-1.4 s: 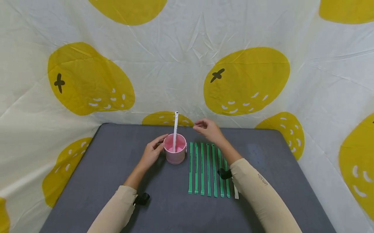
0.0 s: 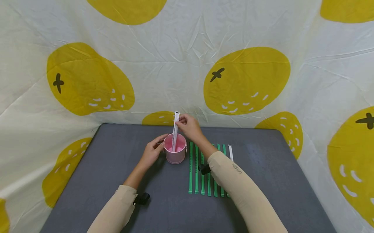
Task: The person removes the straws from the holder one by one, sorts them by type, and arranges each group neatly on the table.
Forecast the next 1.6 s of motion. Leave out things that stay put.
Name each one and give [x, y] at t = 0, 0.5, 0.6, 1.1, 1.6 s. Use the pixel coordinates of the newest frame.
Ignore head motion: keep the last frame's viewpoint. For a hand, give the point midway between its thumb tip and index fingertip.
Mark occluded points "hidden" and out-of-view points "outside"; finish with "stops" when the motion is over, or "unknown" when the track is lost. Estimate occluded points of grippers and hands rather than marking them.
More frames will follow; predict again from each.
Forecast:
white paper-wrapped straw: hidden [179, 130] [179, 128] [184, 121] [198, 113]

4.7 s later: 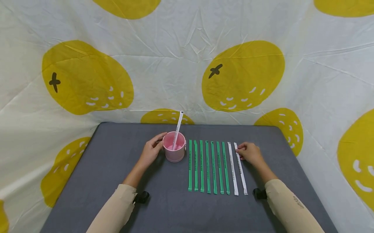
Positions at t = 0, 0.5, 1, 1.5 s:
right hand: [241, 151] [242, 150] [231, 138] [205, 127]

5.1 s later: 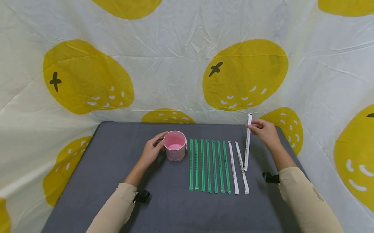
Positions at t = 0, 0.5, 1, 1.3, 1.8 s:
white paper-wrapped straw with dark tip: [248, 142] [253, 158] [252, 167] stops
right hand: [253, 124] [255, 140] [253, 150] [251, 150] [250, 152]

